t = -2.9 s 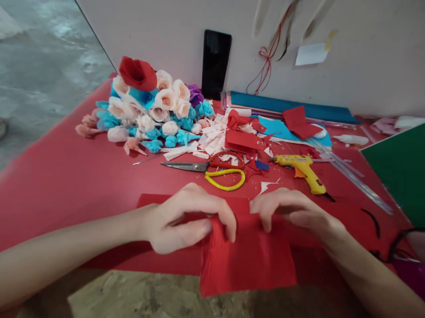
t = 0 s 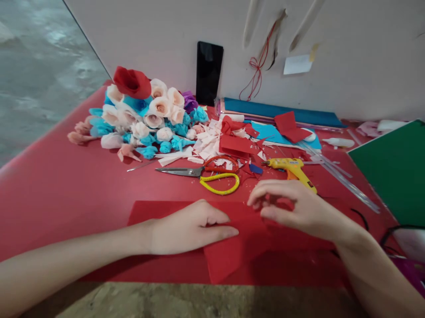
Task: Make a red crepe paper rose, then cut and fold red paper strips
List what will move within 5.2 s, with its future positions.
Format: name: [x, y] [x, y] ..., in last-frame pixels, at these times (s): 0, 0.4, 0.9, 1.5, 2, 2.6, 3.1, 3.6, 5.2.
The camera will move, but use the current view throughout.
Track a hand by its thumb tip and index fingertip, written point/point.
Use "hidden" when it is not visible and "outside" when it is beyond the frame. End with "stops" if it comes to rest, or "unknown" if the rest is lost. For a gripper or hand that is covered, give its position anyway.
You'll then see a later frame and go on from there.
small folded red crepe paper: [239, 245] [255, 221] [254, 198] [270, 149] [240, 146] [226, 141] [234, 141] stops
long red crepe paper strip: [238, 209] [238, 209] [238, 209] [238, 209] [238, 209] [238, 209] [238, 209] [242, 225] [243, 187]
left hand: [238, 231]/[207, 235] [235, 214]/[221, 238] [229, 204]/[205, 228] [225, 241]/[216, 245] [225, 239]/[215, 242] [225, 238]/[216, 242] [226, 242]/[220, 242] [203, 239]/[220, 235] [158, 185]/[172, 176]
right hand: [256, 216]/[254, 216] [252, 197]/[255, 201] [264, 183]/[260, 184] [279, 147]/[271, 146] [242, 145]/[242, 140] [223, 151]/[221, 143] [238, 159]/[232, 151] [301, 247]/[283, 227] [314, 202]/[302, 193]

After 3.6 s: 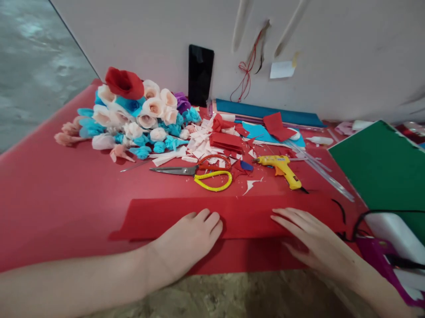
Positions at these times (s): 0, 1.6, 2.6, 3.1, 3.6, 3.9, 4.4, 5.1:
long red crepe paper strip: [236, 217] [233, 181] [176, 207] [178, 209] [169, 199] [147, 208] [111, 221] [114, 215]
scissors with red and yellow handles: [196, 171] [196, 171] [196, 171] [196, 171] [199, 169] [231, 163] [252, 185] [278, 212]
left hand: [199, 232]/[215, 228] [155, 182]/[168, 174] unknown
right hand: [289, 234]/[273, 217] [298, 193]/[288, 186] [247, 202]/[237, 199] [224, 174]/[209, 165] [221, 172]/[202, 158] [233, 172]/[232, 157] unknown

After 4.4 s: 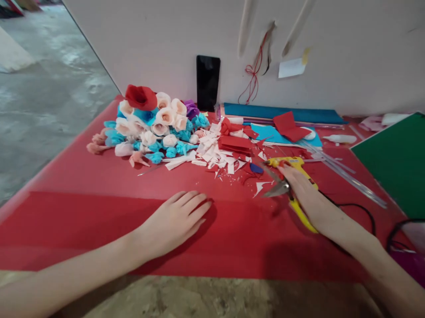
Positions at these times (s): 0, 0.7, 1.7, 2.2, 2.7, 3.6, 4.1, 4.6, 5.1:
long red crepe paper strip: [129, 221] [132, 216] [139, 207] [145, 202] [150, 201] [155, 199] [154, 199] stops
scissors with red and yellow handles: [261, 189] [291, 217] [281, 224] [273, 221] [274, 224] [275, 229] [270, 228] [271, 231] [258, 229]
left hand: [200, 216]/[210, 206] [218, 209]/[228, 204] [230, 212]/[244, 209] [234, 202]/[246, 199] stops

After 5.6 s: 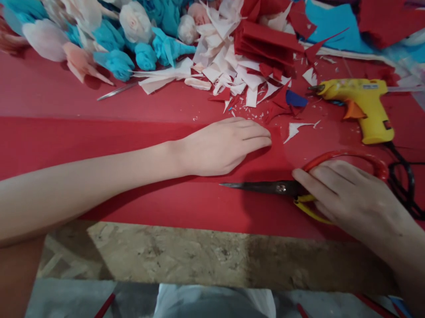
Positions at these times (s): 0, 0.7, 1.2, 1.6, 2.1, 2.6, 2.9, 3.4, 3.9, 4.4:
long red crepe paper strip: [123, 140] [123, 138] [122, 137] [115, 136] [135, 139] [146, 137] [148, 138] [150, 139] [151, 137] [153, 136]
scissors with red and yellow handles: [272, 186] [260, 184] [260, 186] [278, 187] [306, 187] [289, 181] [289, 182] [283, 187] [267, 181] [268, 186]
left hand: [252, 147]/[271, 145] [255, 147]/[273, 147] [254, 145]/[273, 147] [241, 152]/[259, 157] [219, 164]/[240, 164] [223, 163]/[239, 162] [222, 164]/[239, 163] [222, 161]/[239, 162] [217, 159]/[240, 161] [218, 158]/[240, 163]

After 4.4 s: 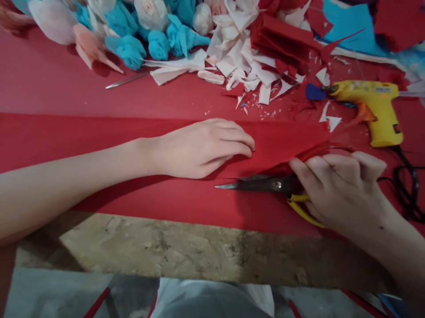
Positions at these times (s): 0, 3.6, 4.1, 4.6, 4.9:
long red crepe paper strip: [163, 129] [227, 158] [246, 159] [253, 159] [253, 158]
scissors with red and yellow handles: [278, 185] [295, 191] [289, 189] [285, 189] [285, 190]
right hand: [302, 178]/[292, 161] [334, 186]/[307, 170] [324, 184]/[302, 170] [317, 180]/[298, 175] [317, 184]/[295, 175]

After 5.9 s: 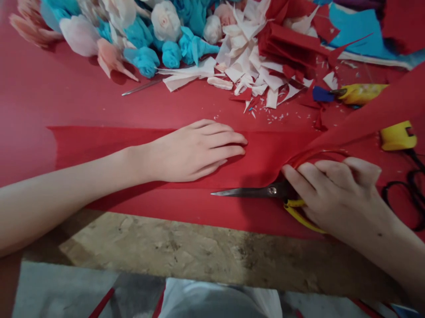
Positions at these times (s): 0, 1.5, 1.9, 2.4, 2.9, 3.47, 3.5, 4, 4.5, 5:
long red crepe paper strip: [262, 160] [263, 157] [265, 155] [266, 163] [262, 165] [257, 163] [257, 163] [256, 165] [249, 164] [245, 168]
scissors with red and yellow handles: [273, 191] [254, 194] [254, 193] [279, 202] [269, 201] [252, 199] [252, 200] [250, 202] [247, 204] [244, 207]
left hand: [223, 162]/[242, 153] [222, 161]/[243, 154] [223, 160]/[243, 156] [222, 170]/[235, 171] [221, 168]/[233, 171] [221, 168]/[234, 169] [221, 168]/[234, 169] [223, 167]/[233, 170] [290, 133]/[290, 134] [342, 158]/[357, 154]
right hand: [301, 183]/[286, 168] [281, 182]/[270, 173] [283, 183]/[270, 174] [317, 192]/[293, 184] [299, 194]/[279, 177] [278, 187]/[265, 179] [278, 186]/[265, 179] [278, 192]/[265, 185] [267, 199]/[265, 196] [264, 203]/[260, 198]

